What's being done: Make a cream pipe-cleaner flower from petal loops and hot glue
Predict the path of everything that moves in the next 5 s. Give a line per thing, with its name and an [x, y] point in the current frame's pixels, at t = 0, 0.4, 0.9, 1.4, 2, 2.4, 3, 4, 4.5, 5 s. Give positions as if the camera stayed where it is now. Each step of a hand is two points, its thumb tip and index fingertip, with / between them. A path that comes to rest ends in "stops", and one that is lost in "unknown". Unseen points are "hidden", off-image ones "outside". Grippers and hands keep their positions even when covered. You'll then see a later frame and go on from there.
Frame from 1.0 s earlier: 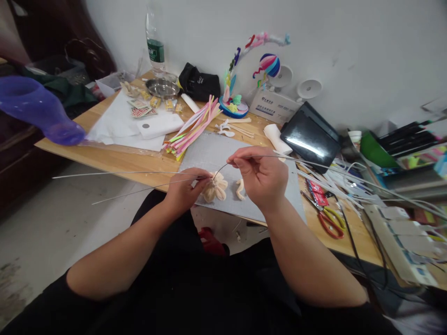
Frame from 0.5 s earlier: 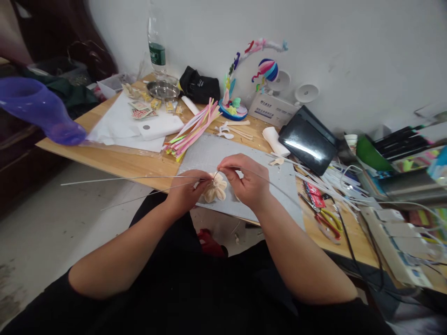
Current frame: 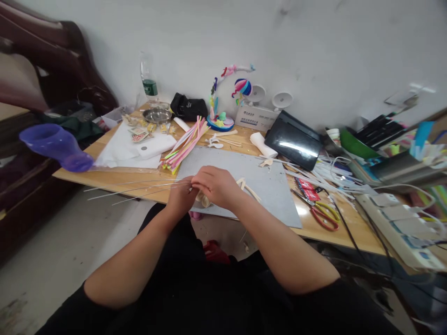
cream pipe-cleaner flower: [203, 198] [207, 196] [208, 194] [207, 195] [206, 195] [204, 192] [240, 170] [242, 151] [239, 162] [222, 157]
thin floral stem wires: [157, 186] [158, 184] [158, 180] [156, 184] [151, 188] [139, 198] [201, 228] [229, 212] [226, 229] [226, 223]
left hand: [198, 183]/[202, 186] [201, 181]/[203, 181] [201, 182]/[204, 181] [201, 181]/[204, 180] [200, 181]/[203, 182] [200, 181]/[202, 180] [215, 182]/[214, 178] [232, 182]/[225, 180] [233, 188]/[220, 191] [225, 180]/[218, 187]
right hand: [194, 183]/[193, 187] [201, 177]/[199, 180] [201, 174]/[199, 177] [199, 178]/[201, 180] [202, 180]/[198, 181] [202, 184]/[201, 183] [235, 189]/[229, 191] [241, 205]/[236, 201] [220, 216]/[218, 220] [226, 218]/[220, 212]

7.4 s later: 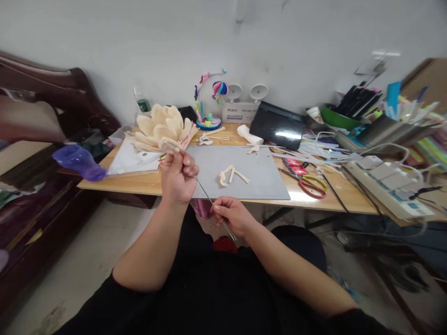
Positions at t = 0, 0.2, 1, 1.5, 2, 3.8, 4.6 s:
cream pipe-cleaner flower: [162, 131] [171, 132] [192, 160] [177, 141] [176, 137] [210, 173] [166, 143]
left hand: [180, 146]/[183, 154] [185, 151]/[185, 157] [191, 169]/[190, 171] [185, 157]/[186, 162] [172, 149]/[178, 161] [212, 171]/[213, 171] [172, 153]/[172, 163]
right hand: [212, 207]/[214, 210] [212, 205]/[212, 207] [213, 207]/[215, 209] [211, 208]/[213, 212] [209, 211]/[211, 215] [195, 184]/[196, 175] [217, 213]/[222, 225]

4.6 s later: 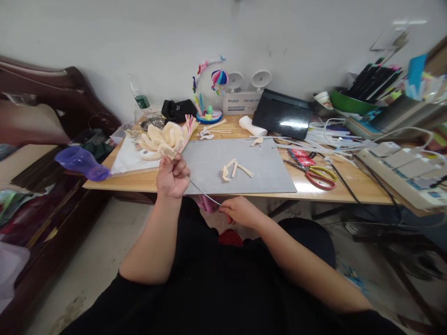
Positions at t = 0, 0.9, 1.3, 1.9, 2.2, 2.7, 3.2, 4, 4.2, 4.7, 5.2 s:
cream pipe-cleaner flower: [163, 140] [195, 147] [194, 154] [184, 144] [178, 145] [192, 148] [209, 150] [182, 152] [170, 149] stops
thin floral stem wires: [207, 195] [207, 200] [208, 199] [210, 198] [199, 194] [219, 203] [212, 200] [203, 196] [197, 196] [204, 200] [201, 194]
left hand: [170, 150]/[171, 161] [194, 161]/[190, 160] unknown
right hand: [220, 209]/[226, 222] [198, 160]/[199, 162] [201, 165]/[201, 169] [202, 164]/[200, 156] [199, 193]/[196, 195] [212, 173]/[209, 168] [209, 164]/[213, 168] [208, 175]/[203, 168] [226, 173]/[222, 169] [221, 201]/[215, 204] [211, 210]/[205, 213]

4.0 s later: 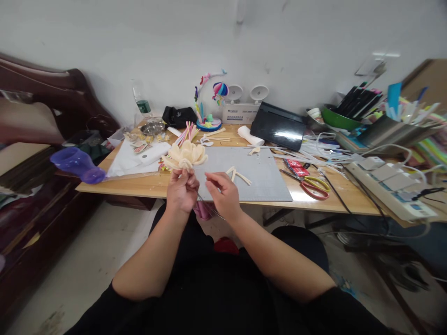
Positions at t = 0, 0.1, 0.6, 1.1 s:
cream pipe-cleaner flower: [184, 157] [173, 155] stops
left hand: [190, 167]/[182, 173] [180, 165]/[174, 172] stops
right hand: [209, 181]/[204, 174] [227, 180]/[222, 176] [221, 208]/[215, 210] [210, 216]/[204, 220]

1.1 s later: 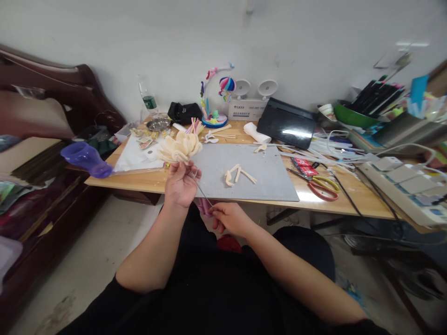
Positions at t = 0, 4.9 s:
cream pipe-cleaner flower: [180, 148] [209, 176]
right hand: [213, 213]/[207, 217] [222, 160]/[222, 167]

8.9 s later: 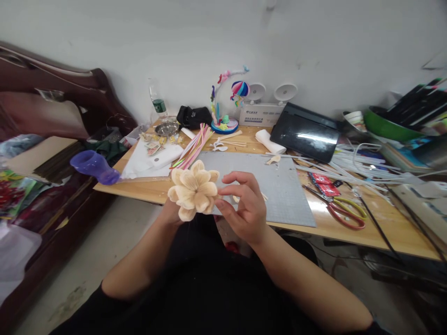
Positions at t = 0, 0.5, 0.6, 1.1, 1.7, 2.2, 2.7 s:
cream pipe-cleaner flower: [194, 190] [196, 186] [194, 186] [193, 181] [198, 177] [200, 178] [204, 184]
right hand: [220, 202]/[220, 195] [215, 207]/[218, 197] [211, 209]/[215, 204] [209, 213]/[213, 204] [200, 214]/[202, 200] [196, 212]/[197, 207] [189, 217]/[194, 211]

